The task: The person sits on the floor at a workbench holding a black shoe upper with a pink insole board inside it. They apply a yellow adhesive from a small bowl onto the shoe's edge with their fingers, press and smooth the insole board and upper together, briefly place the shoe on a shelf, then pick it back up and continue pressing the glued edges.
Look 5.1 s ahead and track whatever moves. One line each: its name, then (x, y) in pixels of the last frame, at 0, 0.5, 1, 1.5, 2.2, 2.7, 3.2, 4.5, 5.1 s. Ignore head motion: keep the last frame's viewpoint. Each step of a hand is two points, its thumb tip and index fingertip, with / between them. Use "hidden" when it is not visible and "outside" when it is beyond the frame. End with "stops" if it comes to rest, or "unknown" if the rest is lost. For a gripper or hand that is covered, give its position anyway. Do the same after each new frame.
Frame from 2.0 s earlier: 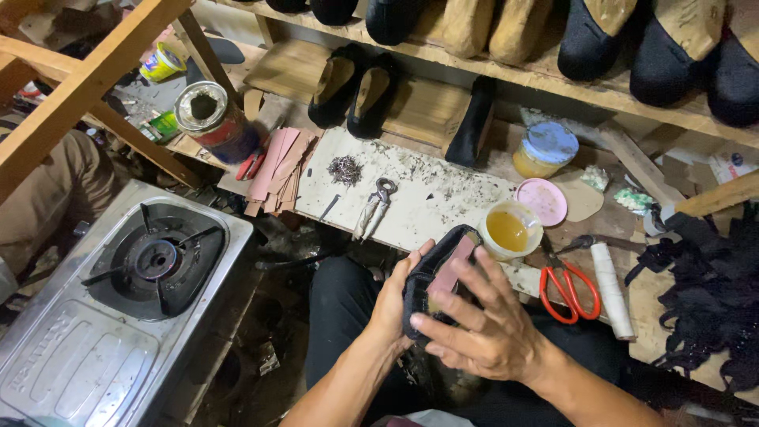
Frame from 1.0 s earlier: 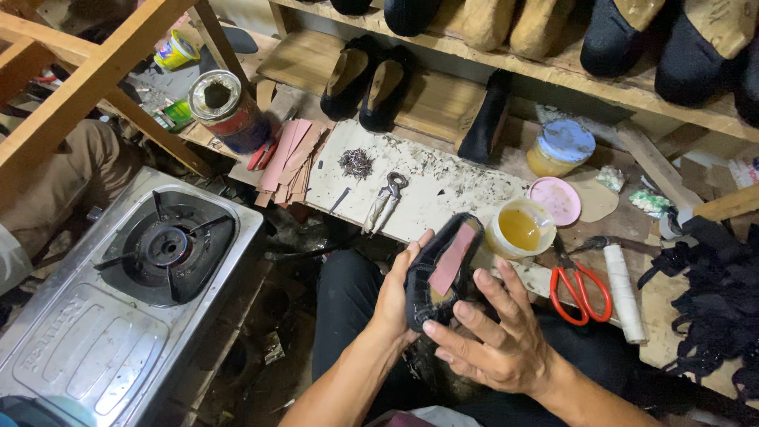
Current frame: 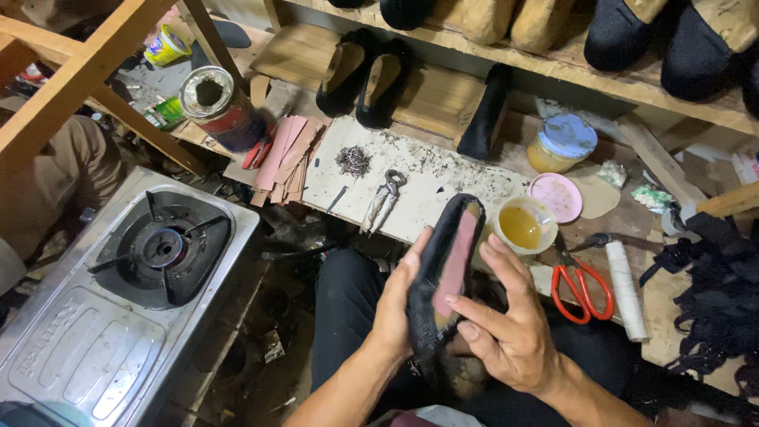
black shoe with pink insole strip: (445, 275) (431, 262) (421, 260) (431, 263) (423, 283) (449, 294) (455, 285) (457, 303) (452, 305)
left hand: (409, 258)/(433, 230) (386, 243)/(419, 223) (376, 239)/(411, 220) (389, 244)/(420, 221) (395, 277)/(411, 239) (420, 283)/(440, 253) (428, 278)/(443, 246) (429, 301)/(447, 266) (423, 297)/(444, 265)
right hand: (462, 324)/(450, 295) (432, 352)/(421, 317) (514, 257)/(528, 243) (450, 358)/(440, 329) (498, 253)/(518, 235) (459, 309)/(457, 259) (455, 335)/(447, 291) (475, 303)/(465, 282) (503, 270)/(497, 249)

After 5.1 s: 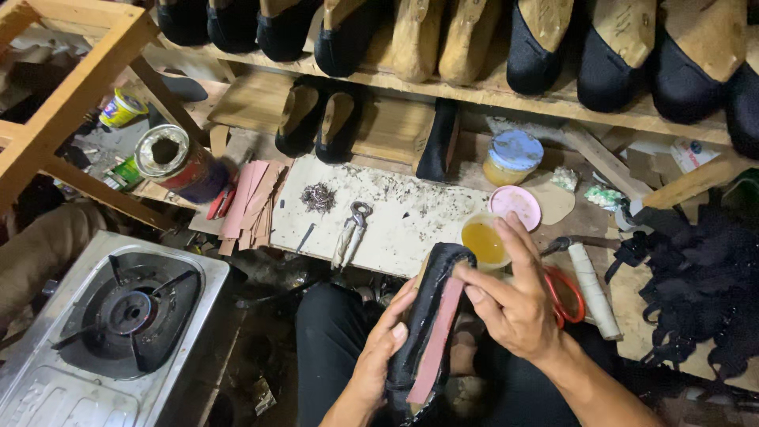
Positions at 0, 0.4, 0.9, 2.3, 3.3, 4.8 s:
black shoe with pink insole strip: (431, 330) (410, 326) (422, 326) (419, 324) (394, 304) (409, 330)
left hand: (400, 327)/(418, 290) (377, 318)/(402, 287) (389, 328)/(413, 293) (389, 332)/(409, 295) (366, 312)/(363, 263) (386, 331)/(408, 300)
right hand: (473, 288)/(463, 269) (483, 266)/(494, 259) (442, 307)/(443, 264) (451, 285)/(450, 254) (450, 346)/(442, 295) (438, 327)/(431, 304)

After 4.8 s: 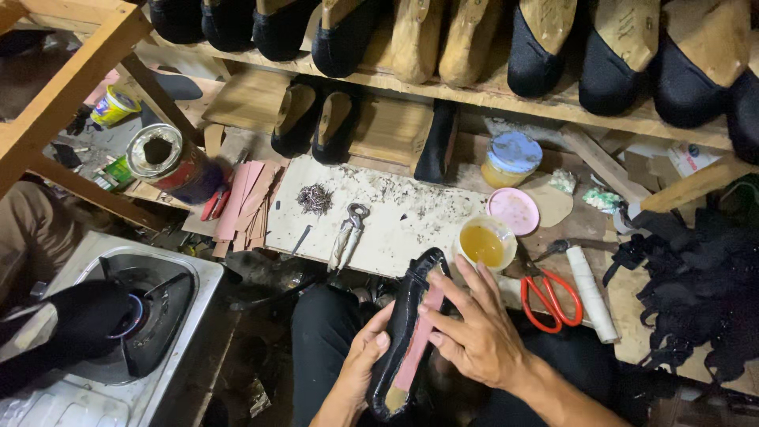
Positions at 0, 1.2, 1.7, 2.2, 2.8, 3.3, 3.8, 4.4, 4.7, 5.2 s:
black shoe with pink insole strip: (407, 334) (404, 315) (417, 321) (423, 304) (426, 301) (418, 305) (412, 304) (415, 324) (408, 331) (411, 334)
left hand: (384, 336)/(405, 303) (374, 319)/(398, 288) (384, 323)/(411, 288) (397, 306)/(411, 272) (403, 301)/(415, 270) (389, 308)/(413, 276) (385, 301)/(404, 274) (388, 329)/(405, 293) (374, 338)/(399, 299) (380, 335)/(410, 305)
right hand: (436, 331)/(429, 308) (441, 351)/(436, 329) (479, 289)/(458, 269) (447, 341)/(434, 301) (437, 390)/(421, 358) (427, 376)/(422, 332) (421, 403)/(409, 360) (455, 304)/(449, 279) (485, 266)/(494, 262) (456, 309)/(446, 281)

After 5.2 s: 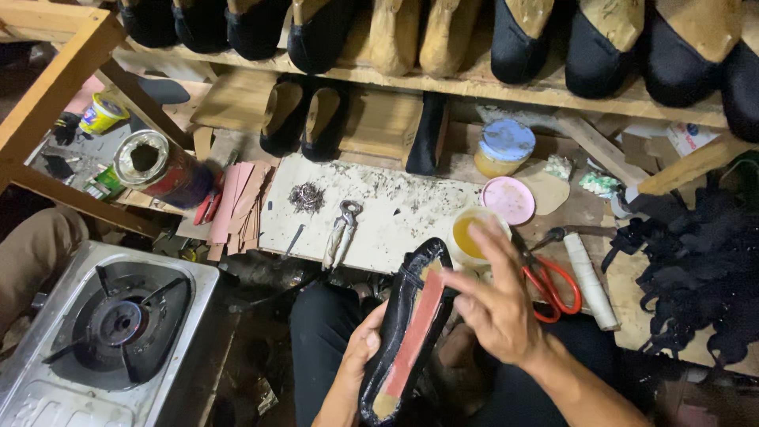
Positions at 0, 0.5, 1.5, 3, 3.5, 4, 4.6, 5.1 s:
black shoe with pink insole strip: (407, 330) (394, 316) (401, 334) (386, 128) stops
black shoe with pink insole strip: (324, 121) (324, 121) (324, 121) (324, 121) (324, 121) (323, 120) (347, 266) (382, 335)
left hand: (375, 332)/(406, 299) (363, 314)/(399, 298) (364, 339)/(383, 317) (364, 137)/(364, 124) (367, 130)/(365, 118) (332, 107)/(305, 79) (326, 264)/(345, 240) (355, 329)/(375, 288)
right hand: (450, 303)/(440, 275) (462, 303)/(454, 271) (491, 314)/(481, 265) unknown

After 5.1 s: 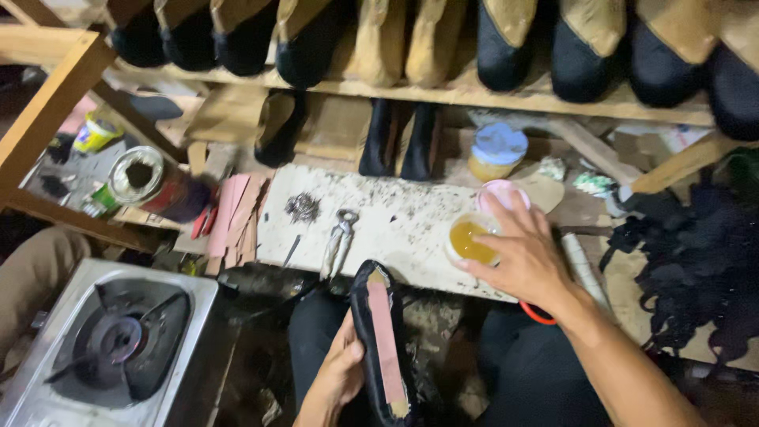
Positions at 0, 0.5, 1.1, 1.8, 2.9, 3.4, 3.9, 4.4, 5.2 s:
black shoe with pink insole strip: (383, 344) (419, 353) (428, 358) (425, 354) (403, 323) (414, 334) (427, 335) (411, 316) (424, 304)
left hand: (355, 339)/(374, 297) (394, 313)/(419, 285) (410, 323)/(426, 289) (411, 311)/(425, 286) (373, 301)/(402, 291) (387, 318)/(404, 288) (407, 320)/(418, 287) (380, 307)/(406, 283) (401, 299)/(408, 266)
right hand: (467, 273)/(478, 247) (429, 393)/(415, 338) (445, 341)/(433, 304) (445, 349)/(426, 324) (468, 271)/(472, 247) (472, 297)/(473, 303) (439, 354)/(419, 331) (454, 323)/(446, 301) (446, 385)/(427, 349)

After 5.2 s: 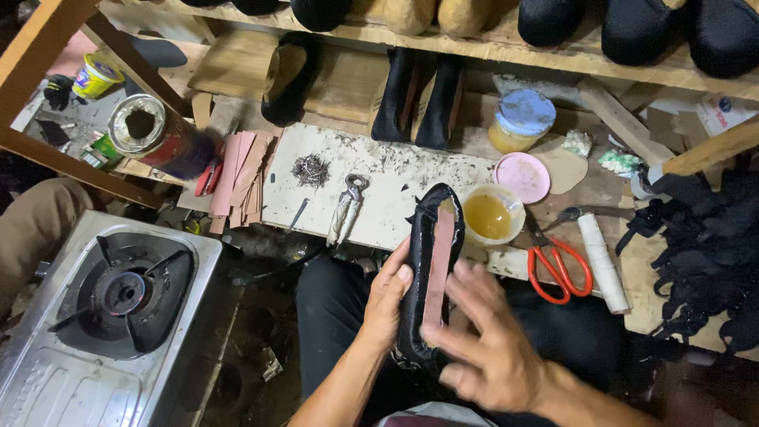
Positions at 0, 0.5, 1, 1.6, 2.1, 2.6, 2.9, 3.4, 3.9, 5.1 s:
black shoe with pink insole strip: (431, 275) (437, 277) (432, 283) (425, 281) (396, 281) (385, 298) (427, 309) (440, 313) (443, 321) (423, 298)
left hand: (409, 269)/(417, 236) (416, 268)/(427, 237) (410, 263)/(429, 238) (402, 269)/(420, 238) (370, 284)/(378, 240) (347, 263)/(370, 237) (400, 288)/(419, 238) (422, 302)/(434, 246) (433, 321)/(443, 259) (389, 289)/(401, 236)
right hand: (451, 357)/(433, 320) (445, 355)/(429, 328) (430, 375)/(413, 346) (434, 383)/(418, 350) (465, 255)/(474, 228) (487, 240)/(498, 242) (450, 301)/(443, 256) (455, 303)/(439, 279) (485, 279)/(470, 252) (481, 294)/(465, 270)

